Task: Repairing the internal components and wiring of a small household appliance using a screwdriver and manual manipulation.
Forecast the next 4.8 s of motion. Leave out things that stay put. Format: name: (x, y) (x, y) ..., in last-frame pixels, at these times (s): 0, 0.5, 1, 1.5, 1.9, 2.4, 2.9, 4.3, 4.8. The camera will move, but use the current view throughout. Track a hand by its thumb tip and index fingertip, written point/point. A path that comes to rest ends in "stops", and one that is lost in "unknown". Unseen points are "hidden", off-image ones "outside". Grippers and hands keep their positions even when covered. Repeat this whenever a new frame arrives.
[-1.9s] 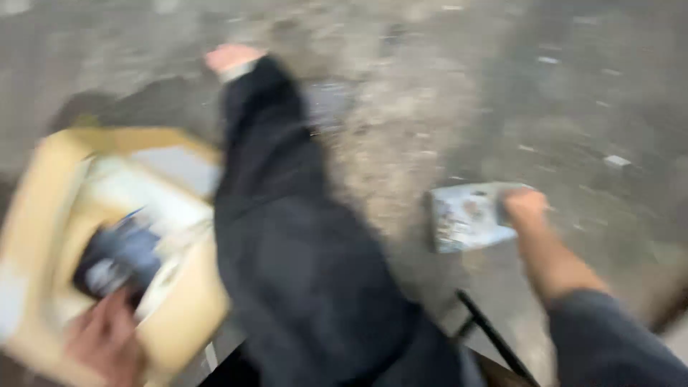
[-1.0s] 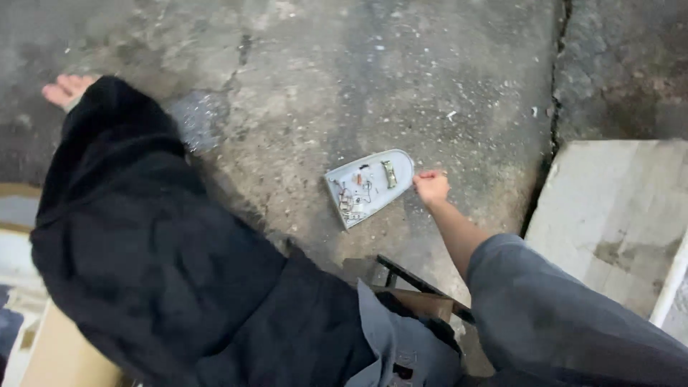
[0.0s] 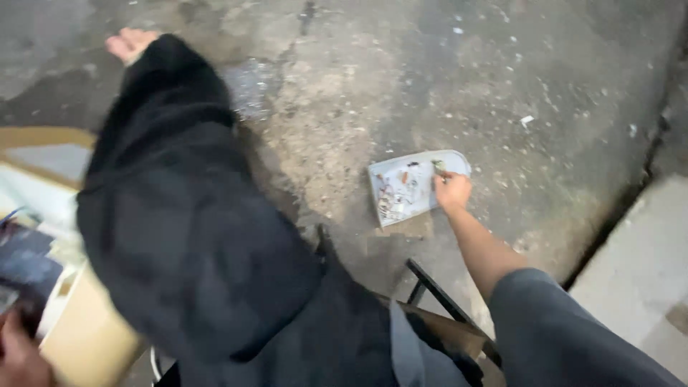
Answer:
brass-coloured metal bracket: (440, 169) (443, 75) outside outside outside outside outside outside outside
right hand: (437, 180)/(442, 178) (450, 88)/(460, 78) outside outside outside outside outside outside outside

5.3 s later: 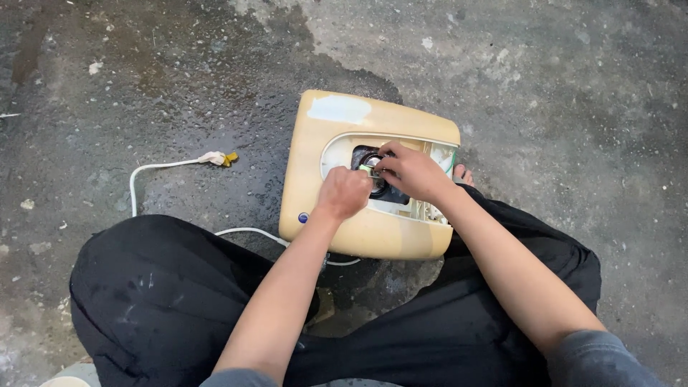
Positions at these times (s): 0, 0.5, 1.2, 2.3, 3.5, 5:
right hand: (385, 176)/(383, 172) (387, 184)/(396, 177) (387, 184)/(398, 180) (374, 184)/(382, 177) (385, 185)/(382, 175) (376, 193)/(380, 186)

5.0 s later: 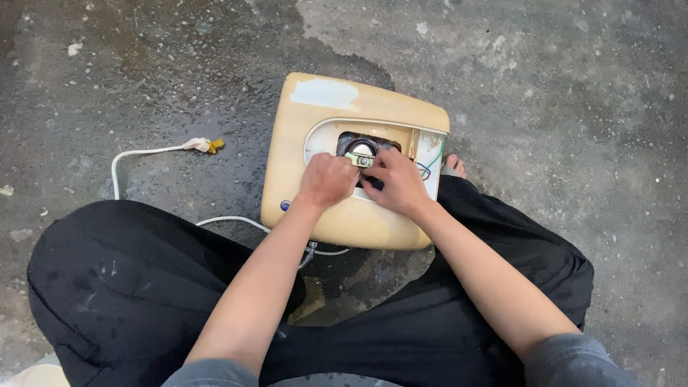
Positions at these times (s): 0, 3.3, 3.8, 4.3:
blue and orange screwdriver: hidden (172, 198) (182, 207) (106, 227)
blue and orange socket driver: hidden (150, 196) (154, 212) (86, 241)
left hand: (353, 169)/(345, 177) (172, 209)/(164, 201) (156, 216)/(154, 213) (106, 223)/(105, 220)

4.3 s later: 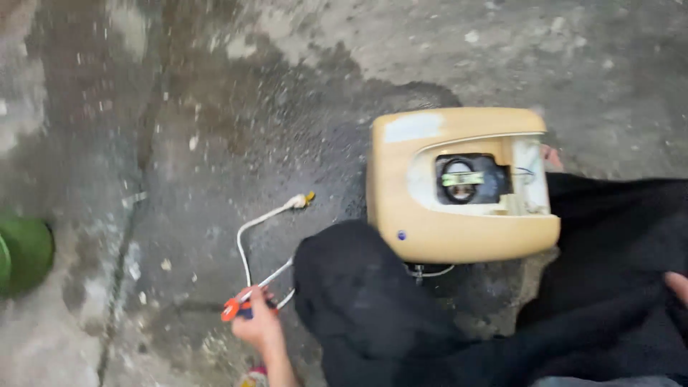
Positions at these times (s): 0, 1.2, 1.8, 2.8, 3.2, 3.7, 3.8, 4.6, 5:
brass-coloured metal bracket: (462, 178) (462, 178) (462, 178) (462, 178) (462, 178) (462, 178) (462, 178) (446, 172) (448, 171)
blue and orange screwdriver: (254, 292) (453, 179) (492, 181) (517, 204) (487, 177) (482, 174) (483, 170) (523, 175) (523, 175)
blue and orange socket driver: (245, 307) (424, 152) (485, 182) hidden hidden hidden hidden hidden hidden
left hand: (253, 290)/(251, 287) (448, 176)/(446, 181) (507, 217)/(495, 206) (453, 201)/(451, 195) (414, 145)/(405, 154) (426, 143)/(416, 150) (429, 143)/(419, 150) (420, 153)/(408, 158) (425, 154)/(415, 158)
right hand: (663, 281)/(645, 268) (504, 211)/(499, 175) (463, 168)/(464, 184) (490, 191)/(483, 205) (481, 181)/(490, 188) (474, 185)/(483, 186) (477, 181)/(485, 176) (444, 179)/(445, 172) (446, 179)/(447, 173)

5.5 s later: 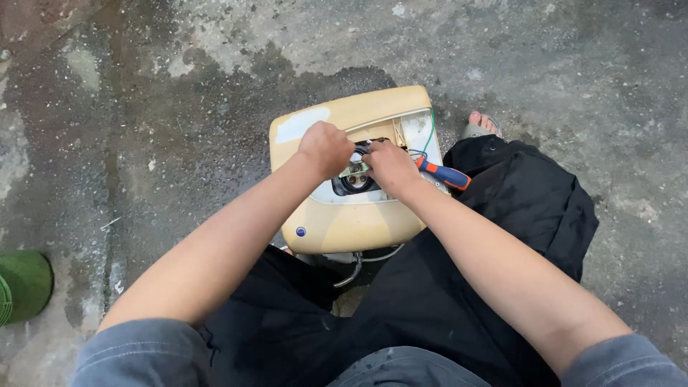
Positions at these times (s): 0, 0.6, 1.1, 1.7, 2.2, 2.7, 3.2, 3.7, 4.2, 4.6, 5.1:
left hand: (340, 150)/(334, 156) (348, 160)/(338, 165) (338, 157)/(333, 162) (350, 165)/(345, 159) (347, 157)/(341, 153) (334, 158)/(327, 160) (353, 154)/(346, 151) (345, 148)/(336, 149) (351, 147)/(347, 151) (334, 153)/(331, 157) (343, 152)/(334, 156)
right hand: (367, 172)/(370, 166) (366, 173)/(373, 168) (365, 172)/(372, 168) (357, 181)/(367, 169) (364, 179)/(366, 178) stops

